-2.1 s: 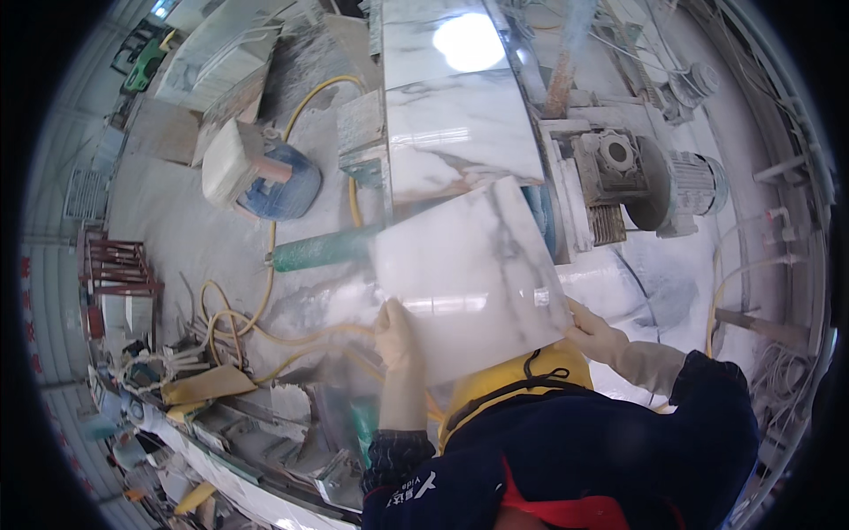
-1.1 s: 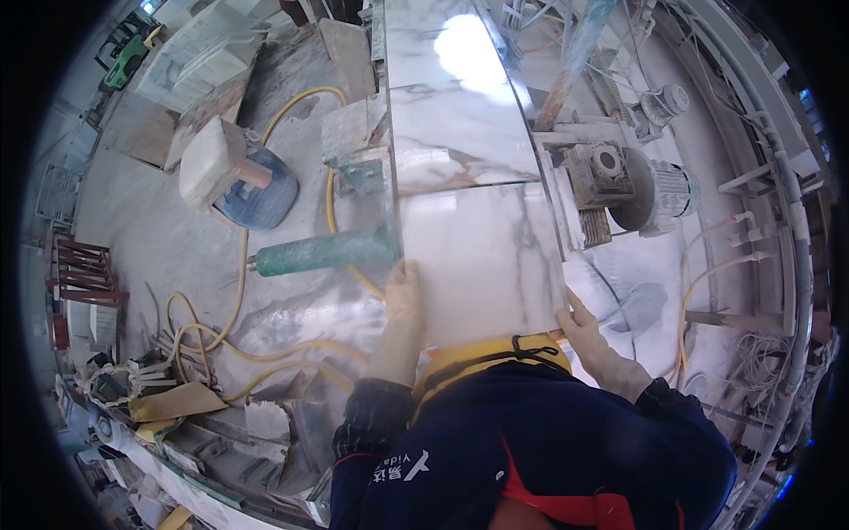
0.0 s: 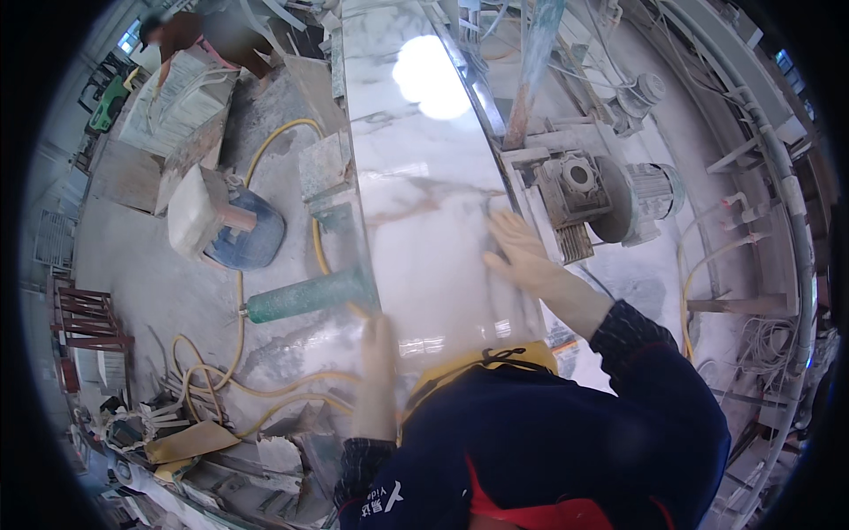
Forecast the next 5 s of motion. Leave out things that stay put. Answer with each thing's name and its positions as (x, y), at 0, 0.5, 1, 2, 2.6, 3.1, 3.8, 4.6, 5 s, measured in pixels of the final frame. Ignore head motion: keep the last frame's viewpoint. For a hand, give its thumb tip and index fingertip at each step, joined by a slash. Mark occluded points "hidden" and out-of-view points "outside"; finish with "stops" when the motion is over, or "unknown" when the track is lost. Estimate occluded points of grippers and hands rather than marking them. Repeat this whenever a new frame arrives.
white marble tile with grey veins: (451, 285) (450, 270) (435, 266) (445, 265) (440, 263) (435, 262) (432, 256) (432, 251) (435, 247)
left hand: (383, 319)/(386, 315) (385, 333)/(394, 333) (394, 329)/(407, 330) (400, 421)/(409, 417) (433, 463)/(437, 458) (427, 462)/(432, 459) (432, 466)/(433, 464) (427, 468)/(430, 466) (421, 458)/(425, 454)
right hand: (490, 254)/(489, 217) (431, 227)/(428, 191) (433, 223)/(430, 188) (444, 204)/(439, 168) unknown

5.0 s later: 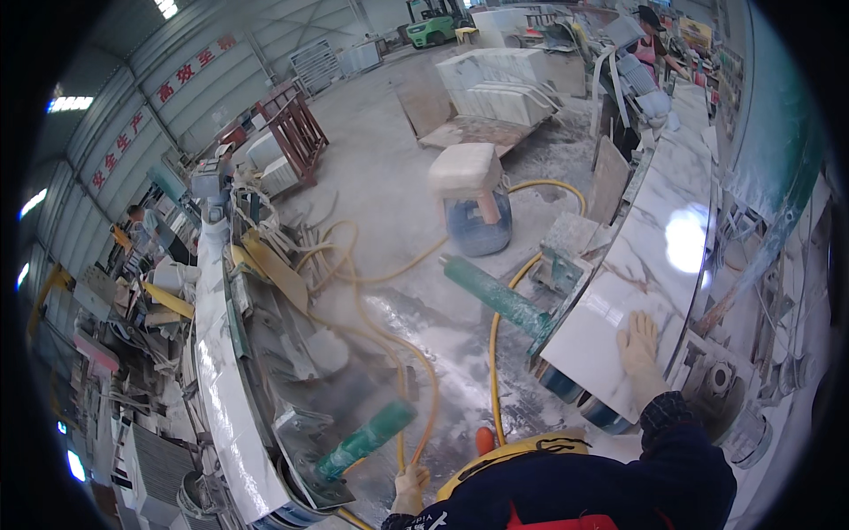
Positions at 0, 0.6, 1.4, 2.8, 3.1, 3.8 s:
white marble tile with grey veins: (610, 342) (615, 335) (619, 333) (629, 323) (632, 317) (640, 300)
white marble tile with grey veins: (248, 470) (248, 470) (248, 470) (248, 470) (248, 470) (227, 510)
left hand: (411, 464)/(415, 466) (414, 475)/(418, 475) (413, 473)/(417, 472) (416, 494)/(417, 492) (426, 517)/(426, 517) (288, 524)/outside
right hand: (622, 335)/(634, 314) (627, 328)/(639, 309) (632, 321)/(643, 304) (638, 308)/(647, 292) unknown

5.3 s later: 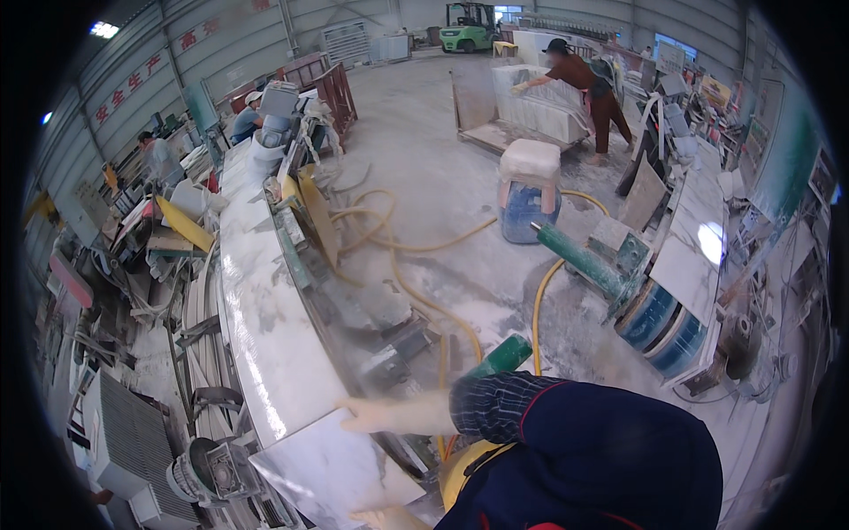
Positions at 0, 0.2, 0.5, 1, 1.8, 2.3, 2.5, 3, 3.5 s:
white marble tile with grey veins: (334, 473) (331, 481) (381, 483) (624, 329) (678, 311) (672, 323) (673, 322) stops
left hand: (358, 498)/(350, 504) (356, 488)/(346, 492) (363, 465)/(352, 466) (454, 383)/(439, 383) (618, 295)/(611, 310) (623, 302)/(616, 316) (625, 299)/(618, 313) (627, 297)/(622, 309) (618, 308)/(610, 313)
right hand: (345, 425)/(339, 404) (357, 450)/(343, 432) (403, 475)/(386, 472) (554, 399)/(524, 395) (675, 379)/(667, 384) (673, 385)/(665, 391) (674, 381)/(666, 388) (675, 377)/(666, 385) (696, 340)/(704, 332)

